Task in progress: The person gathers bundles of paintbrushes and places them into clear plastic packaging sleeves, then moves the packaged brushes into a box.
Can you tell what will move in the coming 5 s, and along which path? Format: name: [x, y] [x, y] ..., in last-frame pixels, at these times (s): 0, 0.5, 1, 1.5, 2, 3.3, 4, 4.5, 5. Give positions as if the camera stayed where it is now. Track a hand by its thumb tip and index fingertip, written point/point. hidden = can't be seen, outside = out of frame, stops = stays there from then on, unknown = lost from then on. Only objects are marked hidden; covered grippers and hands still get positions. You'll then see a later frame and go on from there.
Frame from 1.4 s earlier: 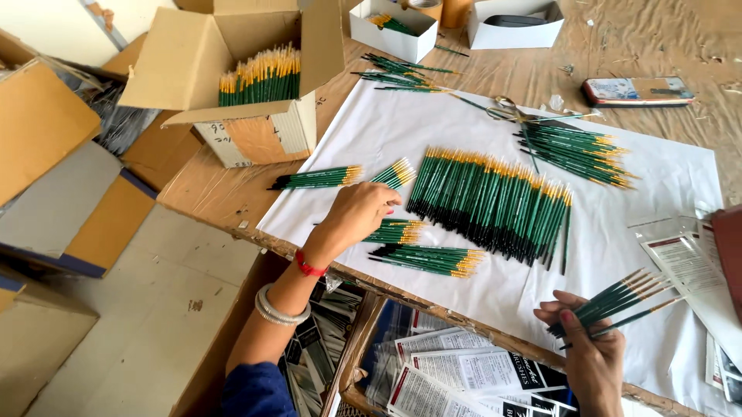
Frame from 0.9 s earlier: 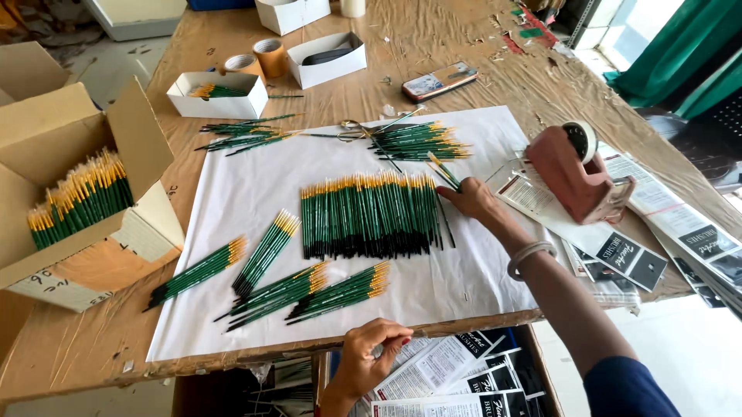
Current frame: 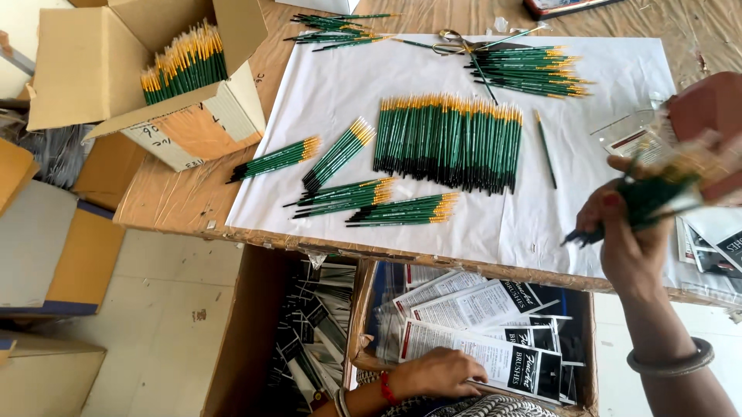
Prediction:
bunch of green paintbrushes: [649, 193] [568, 200] [558, 202] [553, 195] [558, 195] [559, 199] [533, 256] [551, 210] [555, 206]
single green paintbrush: hidden hidden hidden hidden hidden [494, 164] [525, 113] hidden hidden
left hand: [476, 393]/[475, 385] outside/[475, 411] [561, 239]/[559, 197] [564, 233]/[563, 221] [564, 218]/[554, 191] [491, 166]/[508, 171] [536, 137]/[546, 128] [546, 159]/[589, 179] [576, 205]/[575, 196]
right hand: [608, 197]/[607, 187] [529, 224]/[519, 220] [517, 229]/[514, 221] [516, 230]/[513, 219] [519, 227]/[514, 221] [523, 229]/[513, 215] [510, 272]/[502, 270] [520, 239]/[510, 229] [519, 235]/[512, 223]

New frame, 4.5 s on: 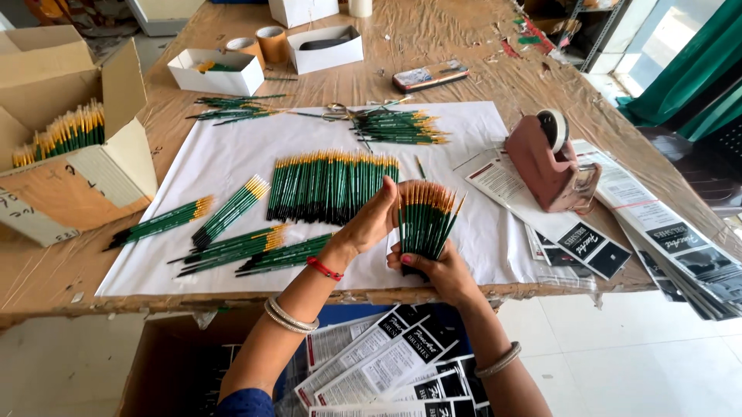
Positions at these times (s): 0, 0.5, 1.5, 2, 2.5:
left hand: [394, 183]/[438, 198] [434, 220]/[435, 214] [389, 189]/[400, 189] [412, 202]/[413, 204] [410, 203]/[413, 207]

